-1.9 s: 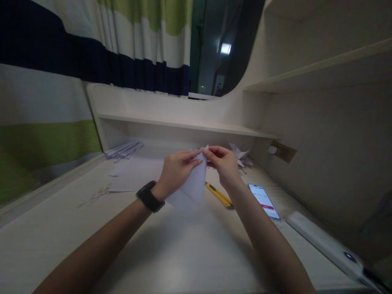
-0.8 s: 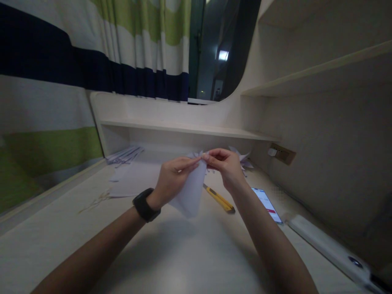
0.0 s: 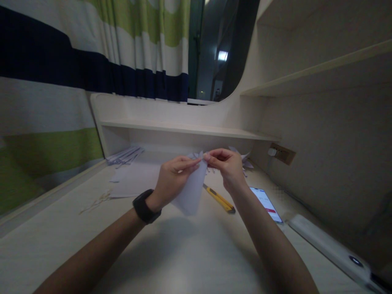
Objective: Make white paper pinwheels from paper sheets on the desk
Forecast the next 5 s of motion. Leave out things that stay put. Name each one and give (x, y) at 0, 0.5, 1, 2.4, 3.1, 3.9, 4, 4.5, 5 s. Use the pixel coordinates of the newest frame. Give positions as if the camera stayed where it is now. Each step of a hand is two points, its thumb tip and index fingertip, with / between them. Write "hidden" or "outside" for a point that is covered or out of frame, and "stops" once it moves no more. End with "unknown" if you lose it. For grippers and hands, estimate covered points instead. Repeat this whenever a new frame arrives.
white paper sheet being folded: (191, 191) (191, 190) (191, 191) (189, 188) (187, 207) (184, 219) (181, 218) (173, 212) (167, 208)
left hand: (197, 167)/(203, 161) (197, 167)/(203, 162) (196, 167)/(203, 160) (192, 159)/(192, 155) (186, 172)/(185, 174) (181, 181)/(180, 189) (181, 181)/(177, 189) (174, 177)/(171, 184) (170, 177)/(166, 182)
right hand: (204, 156)/(208, 157) (205, 155)/(207, 156) (207, 155)/(208, 157) (196, 161)/(195, 168) (188, 176)/(194, 184) (186, 192)/(189, 199) (185, 194)/(187, 200) (182, 201)/(183, 205) (181, 203)/(186, 210)

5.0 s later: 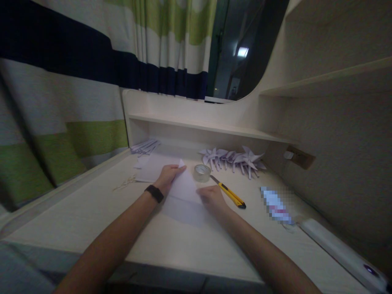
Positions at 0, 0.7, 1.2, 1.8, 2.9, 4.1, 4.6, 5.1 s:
white paper sheet being folded: (184, 194) (184, 186) (214, 218) (218, 226) (216, 229) (214, 215) (211, 221) (201, 216)
left hand: (188, 168)/(184, 172) (181, 165)/(178, 168) (195, 195)/(195, 196) (197, 208)/(195, 209) (202, 204)/(202, 207) (185, 196)/(183, 199) (198, 196)/(194, 198) (192, 197)/(191, 199)
right hand: (197, 192)/(201, 199) (207, 185)/(204, 185) (213, 206)/(218, 207) (213, 209)/(215, 212) (209, 207)/(210, 210) (214, 197)/(214, 200) (208, 202)/(210, 204) (216, 198)/(215, 201)

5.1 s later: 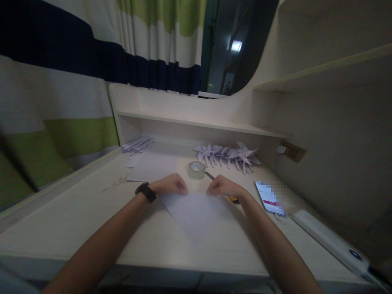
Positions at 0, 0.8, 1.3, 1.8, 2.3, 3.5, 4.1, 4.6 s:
white paper sheet being folded: (196, 213) (194, 161) (200, 179) (203, 192) (207, 202) (196, 186) (197, 190) (197, 192)
left hand: (186, 195)/(185, 196) (186, 164)/(184, 164) (188, 169)/(187, 173) (189, 186)/(188, 188) (187, 187)/(191, 182) (196, 183)/(198, 184) (199, 188)/(198, 189) (199, 189)/(195, 192)
right hand: (211, 195)/(210, 198) (211, 167)/(204, 173) (208, 179)/(207, 179) (207, 187)/(204, 185) (207, 188)/(204, 185) (204, 184)/(202, 179) (204, 185)/(203, 185) (206, 183)/(204, 184)

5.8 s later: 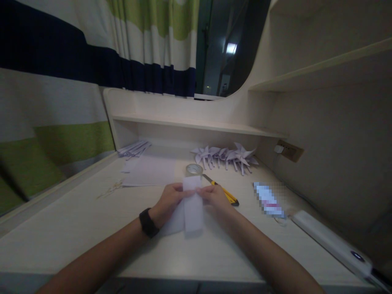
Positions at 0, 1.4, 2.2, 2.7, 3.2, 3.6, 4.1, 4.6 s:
white paper sheet being folded: (187, 210) (183, 209) (180, 204) (179, 204) (192, 207) (197, 223) (201, 231) (192, 221)
left hand: (195, 192)/(196, 190) (191, 190)/(189, 192) (187, 186)/(184, 189) (184, 185)/(183, 187) unknown
right hand: (196, 189)/(195, 196) (194, 196)/(194, 201) (189, 203)/(193, 209) (190, 208)/(195, 211) (206, 202)/(207, 201) (208, 208)/(207, 207) (197, 212)/(199, 214) (215, 204)/(212, 206)

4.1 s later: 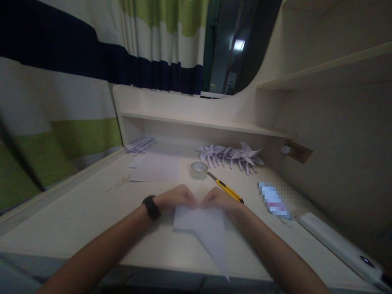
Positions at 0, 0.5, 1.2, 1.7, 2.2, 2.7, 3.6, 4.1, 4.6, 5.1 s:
white paper sheet being folded: (206, 227) (197, 217) (212, 213) (206, 209) (208, 224) (199, 208) (214, 207) (205, 215) (212, 230) (200, 216)
left hand: (197, 207)/(195, 210) (189, 200)/(189, 203) (192, 199)/(191, 203) (193, 190)/(193, 194) (198, 205)/(197, 208) (188, 193)/(187, 198) (187, 195)/(186, 200) (196, 202)/(191, 207) (202, 209)/(199, 214) (192, 200)/(190, 204)
right hand: (203, 209)/(204, 211) (221, 202)/(218, 204) (211, 194)/(214, 199) (208, 193)/(210, 198) (203, 205)/(206, 210) (219, 193)/(217, 195) (215, 187)/(218, 192) (205, 197)/(207, 199) (208, 208)/(210, 213) (223, 202)/(221, 206)

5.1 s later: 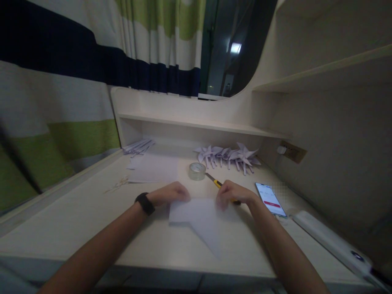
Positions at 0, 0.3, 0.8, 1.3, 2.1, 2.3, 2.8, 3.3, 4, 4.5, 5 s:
white paper sheet being folded: (198, 216) (198, 207) (209, 210) (202, 218) (202, 233) (203, 233) (196, 234) (194, 228) (193, 229) stops
yellow utility knife: (222, 188) (222, 188) (222, 188) (222, 188) (225, 188) (229, 190) (227, 225) (228, 227) (228, 230) stops
left hand: (190, 200)/(188, 205) (189, 194)/(187, 200) (182, 207)/(176, 218) (191, 210)/(183, 216) (191, 238)/(198, 228) (198, 243)/(206, 219) (189, 217)/(188, 214) (181, 209)/(180, 212) (179, 212)/(181, 208) (202, 233)/(213, 221) (202, 233)/(213, 221)
right hand: (220, 202)/(218, 205) (209, 189)/(207, 190) (213, 192)/(214, 193) (209, 190)/(210, 193) (222, 186)/(225, 185) (228, 188)/(230, 188) (228, 227)/(226, 227) (230, 227)/(227, 226) (231, 228)/(227, 228) (224, 230)/(221, 225) (222, 230)/(219, 230)

